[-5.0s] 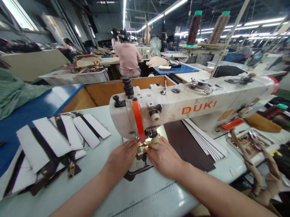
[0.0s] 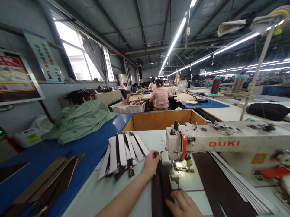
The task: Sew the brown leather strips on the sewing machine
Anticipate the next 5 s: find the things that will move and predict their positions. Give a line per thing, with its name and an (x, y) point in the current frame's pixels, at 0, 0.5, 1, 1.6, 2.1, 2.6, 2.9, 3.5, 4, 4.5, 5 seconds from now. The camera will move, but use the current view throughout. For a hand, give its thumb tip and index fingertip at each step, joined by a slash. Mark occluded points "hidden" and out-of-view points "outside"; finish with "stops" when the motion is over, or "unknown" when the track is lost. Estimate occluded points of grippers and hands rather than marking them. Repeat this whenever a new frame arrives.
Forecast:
brown leather zipper panel: (162, 190) (168, 204) (172, 211) (172, 206) (176, 200) (175, 179) (175, 179) (168, 212) (168, 214) outside (177, 205)
brown leather strip with white backing: (211, 181) (211, 181) (207, 168) (210, 172) (219, 186) (177, 211) (172, 216) (171, 214) outside outside (175, 210)
left hand: (157, 149)/(155, 146) (161, 184)/(163, 175) (168, 211)/(172, 194) (168, 206)/(172, 190) (174, 215)/(181, 197) unknown

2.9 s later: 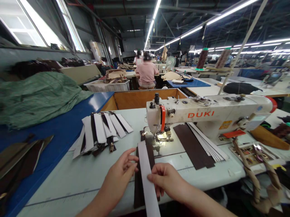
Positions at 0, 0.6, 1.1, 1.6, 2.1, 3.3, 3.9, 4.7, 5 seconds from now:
brown leather zipper panel: (139, 178) (141, 183) (140, 184) (143, 187) (146, 179) (145, 182) (144, 188) (150, 172) (150, 170)
brown leather strip with white backing: (148, 180) (148, 177) (146, 179) (153, 179) (153, 172) (154, 173) (154, 181) (158, 168) (159, 166)
left hand: (137, 163)/(140, 153) (143, 160)/(150, 154) (145, 160)/(151, 153) (147, 163)/(154, 155) (148, 163)/(155, 153) (148, 163)/(155, 154) (147, 161)/(156, 153) (154, 150)/(159, 144) (155, 147)/(159, 142)
right hand: (143, 175)/(150, 181) (158, 207)/(146, 170) (152, 179)/(148, 170) (156, 195)/(150, 176) (155, 196)/(150, 177) (156, 195)/(149, 177) (154, 171)/(155, 172) (157, 158)/(158, 160) (157, 156)/(158, 157)

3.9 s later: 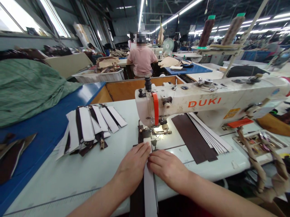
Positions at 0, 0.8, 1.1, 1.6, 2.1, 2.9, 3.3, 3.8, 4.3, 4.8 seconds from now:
brown leather zipper panel: (138, 188) (145, 170) (145, 168) (145, 168) (144, 152) (144, 153) (144, 154) (143, 153) (143, 153) (142, 137)
brown leather strip with white backing: (150, 180) (154, 167) (155, 165) (155, 163) (155, 155) (155, 154) (154, 155) (154, 154) (154, 153) (152, 141)
left hand: (141, 158)/(152, 148) (149, 145)/(155, 138) (150, 142)/(155, 136) (151, 144)/(156, 137) (152, 195)/(161, 189) (147, 198)/(160, 191) (149, 198)/(160, 191) (149, 195)/(160, 189) (151, 194)/(159, 188) (150, 165)/(156, 162)
right hand: (149, 169)/(150, 169) (153, 154)/(155, 155) (153, 151)/(154, 152) (155, 153)/(153, 151) (169, 180)/(162, 178) (172, 186)/(164, 183) (172, 186)/(163, 183) (167, 190)/(163, 191) (165, 189)/(164, 191) (160, 162)/(162, 164)

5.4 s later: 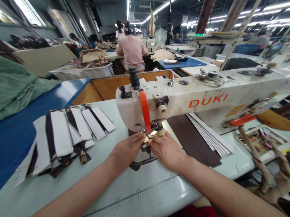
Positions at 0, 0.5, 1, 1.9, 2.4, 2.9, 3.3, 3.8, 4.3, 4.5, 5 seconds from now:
brown leather zipper panel: (133, 131) (124, 143) outside (131, 174) (135, 161) (133, 165) (133, 169) (127, 179) (118, 193) (118, 193) (128, 185)
brown leather strip with white backing: (143, 133) (136, 143) outside (121, 174) (122, 163) (121, 167) (120, 169) (113, 172) (110, 186) (110, 186) (115, 185)
brown leather strip with white backing: (190, 140) (190, 140) (190, 140) (190, 140) (189, 133) (186, 139) (186, 135) (200, 169) (131, 213) (133, 207) (130, 174)
left hand: (139, 144)/(148, 141) (133, 172)/(143, 164) outside (119, 148)/(116, 135) (133, 166)/(136, 149) (129, 170)/(132, 153) (132, 184)/(137, 165) (138, 205)/(149, 181) (132, 216)/(136, 203) (112, 187)/(115, 164) (122, 154)/(131, 141)
right hand: (151, 147)/(150, 148) (156, 160)/(156, 166) outside (133, 212)/(127, 187) (196, 152)/(190, 144) (195, 146)/(193, 142) (193, 149)/(189, 141) (198, 167)/(189, 146) outside (124, 199)/(139, 203) (133, 213)/(126, 173)

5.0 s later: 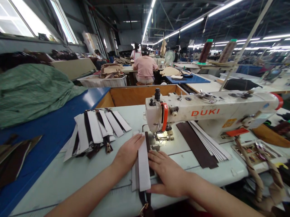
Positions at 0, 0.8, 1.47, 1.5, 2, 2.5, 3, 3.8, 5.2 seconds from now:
brown leather zipper panel: (148, 163) (147, 167) (154, 184) (154, 183) (154, 174) (154, 172) (154, 171) (154, 174) (151, 183)
brown leather strip with white backing: (135, 166) (136, 166) (142, 181) (143, 180) (142, 173) (143, 171) (143, 171) (142, 174) (143, 189)
brown leather strip with white backing: (144, 163) (144, 163) (154, 184) (154, 183) (153, 175) (153, 173) (154, 173) (154, 174) (155, 183)
left hand: (138, 147)/(145, 139) (139, 152)/(146, 141) (146, 168)/(156, 157) stops
right hand: (147, 188)/(142, 160) (147, 165)/(145, 161) (154, 199)/(147, 183) (155, 199)/(147, 183) (154, 196)/(145, 183) (154, 193)/(144, 183) (154, 192)/(144, 182) (154, 192)/(144, 183) (159, 168)/(155, 167)

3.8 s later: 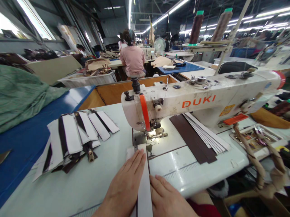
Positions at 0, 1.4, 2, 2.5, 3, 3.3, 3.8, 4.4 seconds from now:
brown leather zipper panel: (143, 184) (139, 193) (140, 194) (144, 176) (145, 174) (145, 176) (142, 163) (144, 164)
brown leather strip with white backing: (131, 182) (131, 202) (132, 199) (138, 178) (139, 177) (140, 181) (136, 164) (138, 164)
brown leather strip with white backing: (144, 182) (145, 191) (145, 191) (150, 174) (150, 173) (151, 172) (150, 167) (151, 166)
left hand: (136, 173)/(145, 157) (136, 173)/(146, 157) (137, 171)/(148, 157) (144, 153)/(150, 143) (143, 151)/(151, 141) (144, 152)/(150, 142) (153, 210)/(158, 193) (152, 215)/(162, 204)
right hand: (148, 200)/(135, 190) (150, 173)/(146, 171) (146, 178)/(148, 178) (147, 158)/(149, 159) (147, 157)/(150, 158) (149, 156)/(149, 156) (168, 194)/(160, 191) (170, 198)/(161, 195)

